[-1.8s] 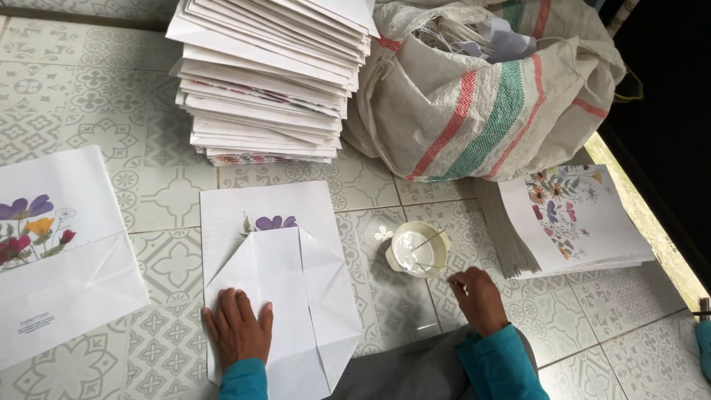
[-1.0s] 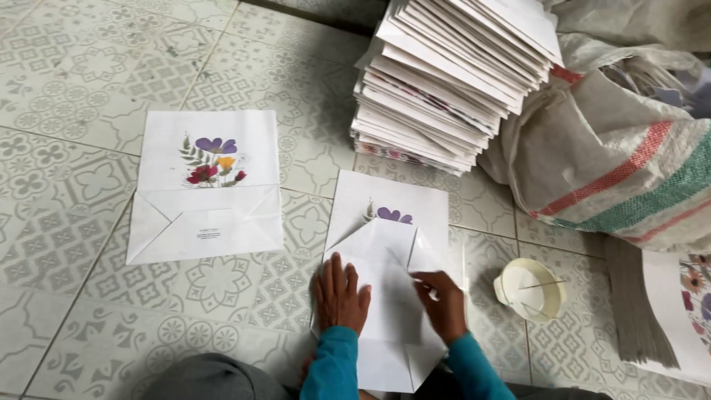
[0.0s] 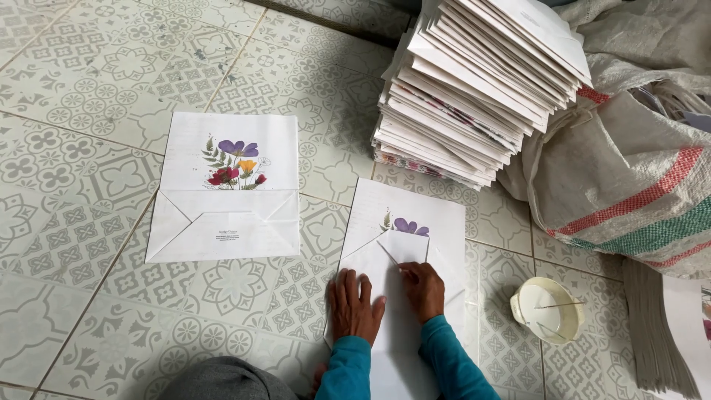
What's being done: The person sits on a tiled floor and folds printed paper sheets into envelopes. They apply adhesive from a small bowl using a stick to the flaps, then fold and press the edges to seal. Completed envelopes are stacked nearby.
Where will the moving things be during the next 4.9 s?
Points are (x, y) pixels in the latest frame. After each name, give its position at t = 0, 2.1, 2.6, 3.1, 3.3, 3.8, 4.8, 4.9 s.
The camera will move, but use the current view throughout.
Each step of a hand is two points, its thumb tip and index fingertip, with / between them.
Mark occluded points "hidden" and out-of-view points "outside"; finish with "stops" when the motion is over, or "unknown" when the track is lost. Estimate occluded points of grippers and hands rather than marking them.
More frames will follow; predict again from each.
white floral paper bag: (400, 280) (392, 275) (406, 274) (406, 276) (408, 276) (407, 275) (415, 272) (417, 273)
thin glue stick: (390, 254) (553, 333) (477, 369) (456, 381) (469, 368) (456, 378) (426, 383) (450, 387)
left hand: (382, 295)/(363, 276) (393, 376)/(389, 345) (414, 381)/(413, 362) (416, 382)/(420, 369) (418, 382)/(420, 369) (407, 374)/(417, 365) (384, 366)/(408, 356) (390, 365)/(409, 355)
right hand: (404, 276)/(400, 267) (567, 353)/(562, 342) (503, 392)/(495, 380) outside/(470, 393) (490, 393)/(480, 381) (478, 396)/(470, 387) outside/(447, 398) outside

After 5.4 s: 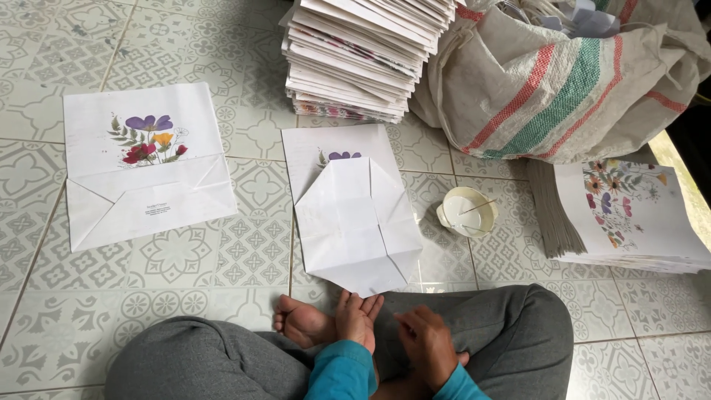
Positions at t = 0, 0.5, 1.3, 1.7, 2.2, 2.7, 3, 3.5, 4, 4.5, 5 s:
thin glue stick: (387, 312) (381, 306) (441, 267) (471, 226) (474, 242) (481, 250) (437, 241) (343, 260) (336, 262) (343, 264) (368, 280)
left hand: (355, 296)/(358, 281) (356, 297)/(359, 283) (358, 297)/(359, 283) (357, 296)/(354, 282) (357, 298)/(349, 280) (359, 299)/(349, 280) (360, 298)/(339, 278) (363, 301)/(330, 280) stops
right hand: (404, 328)/(398, 316) (399, 330)/(394, 320) (455, 282)/(457, 281) (486, 237)/(482, 234) (498, 257)/(492, 250) (500, 267)/(495, 260) (457, 254)/(454, 246) (362, 250)/(357, 251) (354, 252)/(351, 254) (362, 254)/(359, 257) (384, 265)/(383, 268)

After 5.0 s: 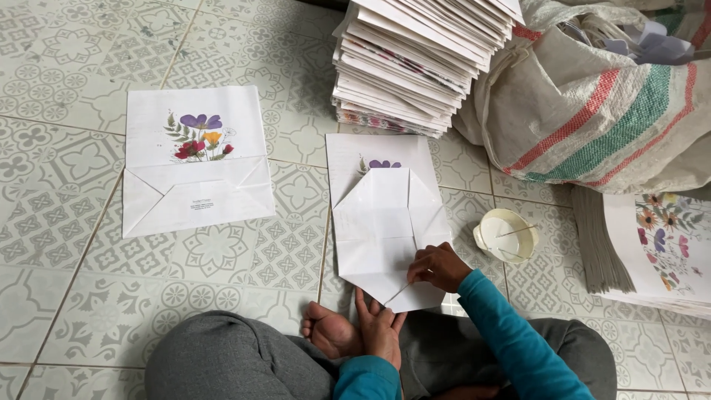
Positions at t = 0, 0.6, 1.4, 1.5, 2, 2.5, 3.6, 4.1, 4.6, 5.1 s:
white floral paper bag: (389, 218) (390, 219) (386, 216) (386, 211) (387, 202) (379, 194) (436, 174) outside outside outside
thin glue stick: (397, 293) (390, 287) (516, 261) stops
left hand: (391, 316)/(360, 288) (393, 319)/(358, 290) (342, 230)/(336, 182) (342, 228)/(353, 190) (367, 242)/(368, 219) (369, 237)/(362, 209) (369, 181)/(347, 141) outside outside (142, 211)/(119, 214)
right hand: (413, 280)/(412, 283) (409, 277)/(410, 278) (468, 298)/(463, 281) (438, 329)/(428, 301) (377, 244)/(380, 215) (392, 221)/(404, 194) (445, 210)/(477, 171) outside (488, 22)/(497, 30) (306, 197)/(309, 180)

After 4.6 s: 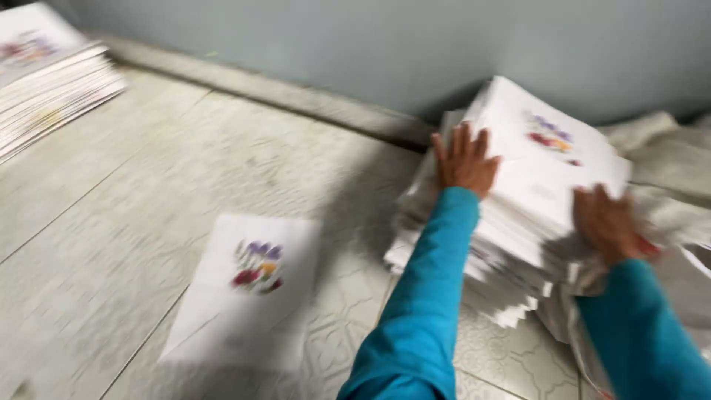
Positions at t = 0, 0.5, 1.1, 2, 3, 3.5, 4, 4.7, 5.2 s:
white floral paper bag: (250, 291) (257, 283) (336, 333) outside outside outside outside outside outside
thin glue stick: outside outside outside outside outside outside outside (468, 377) (465, 373)
left hand: (494, 155)/(480, 127) (198, 318)/(181, 317) (254, 392)/(255, 375) outside outside/(391, 385) outside/(383, 383) outside/(386, 390) outside/(396, 394) outside/(397, 395)
right hand: (576, 190)/(589, 195) (342, 342)/(351, 319) outside outside outside outside outside (498, 372)/(489, 369) (495, 369)/(487, 367)

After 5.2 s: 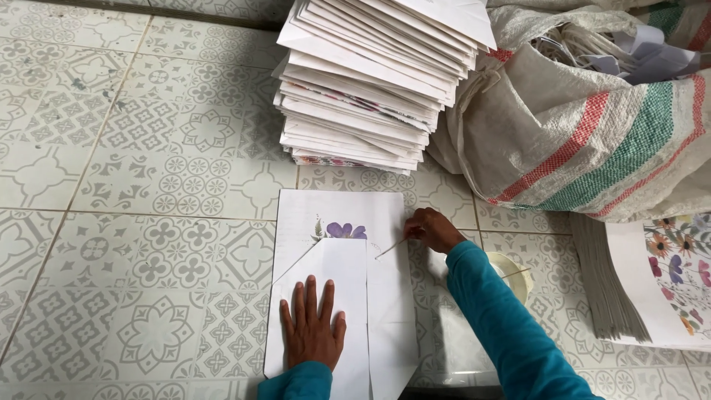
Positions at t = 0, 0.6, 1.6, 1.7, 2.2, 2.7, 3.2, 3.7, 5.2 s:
thin glue stick: (390, 249) (407, 267) (392, 253) (395, 258) (490, 268) (500, 308) (512, 318) (508, 317) (326, 281)
left hand: (341, 315)/(328, 281) (341, 315)/(327, 282) (341, 316)/(326, 282) (341, 315)/(326, 282) (343, 317)/(328, 284) (338, 318)/(324, 285) (338, 317)/(324, 284) (336, 316)/(320, 285) (340, 314)/(306, 286)
right hand: (413, 236)/(406, 236) (429, 250)/(422, 251) (416, 244)/(409, 241) (419, 244)/(412, 243) (493, 256)/(486, 252) (532, 321)/(522, 314) (539, 342)/(531, 331) (539, 346)/(531, 334) (351, 293)/(346, 285)

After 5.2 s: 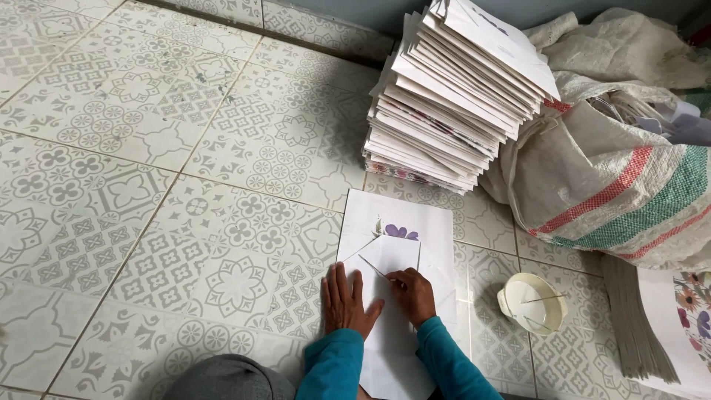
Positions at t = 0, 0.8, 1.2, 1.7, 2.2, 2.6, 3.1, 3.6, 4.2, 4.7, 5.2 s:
white floral paper bag: (394, 287) (394, 288) (394, 288) (393, 289) (401, 283) (392, 281) (388, 277) (391, 269) stops
thin glue stick: (374, 268) (386, 258) (377, 265) (415, 270) (525, 314) (526, 318) (528, 329) (459, 353) (459, 353) (528, 324) (530, 327)
left hand: (381, 301)/(356, 269) (366, 293)/(351, 274) (366, 293)/(351, 274) (364, 293)/(349, 271) (402, 341)/(397, 317) (391, 367)/(391, 340) (393, 361)/(393, 328) (401, 356)/(399, 325) stops
right hand: (393, 284)/(389, 276) (400, 281)/(396, 273) (395, 283)/(391, 275) (438, 298)/(433, 286) (548, 334)/(540, 327) (550, 336)/(542, 330) (548, 344)/(544, 336) (487, 374)/(482, 363) (484, 371)/(473, 365) (530, 351)/(526, 338) (547, 346)/(544, 338)

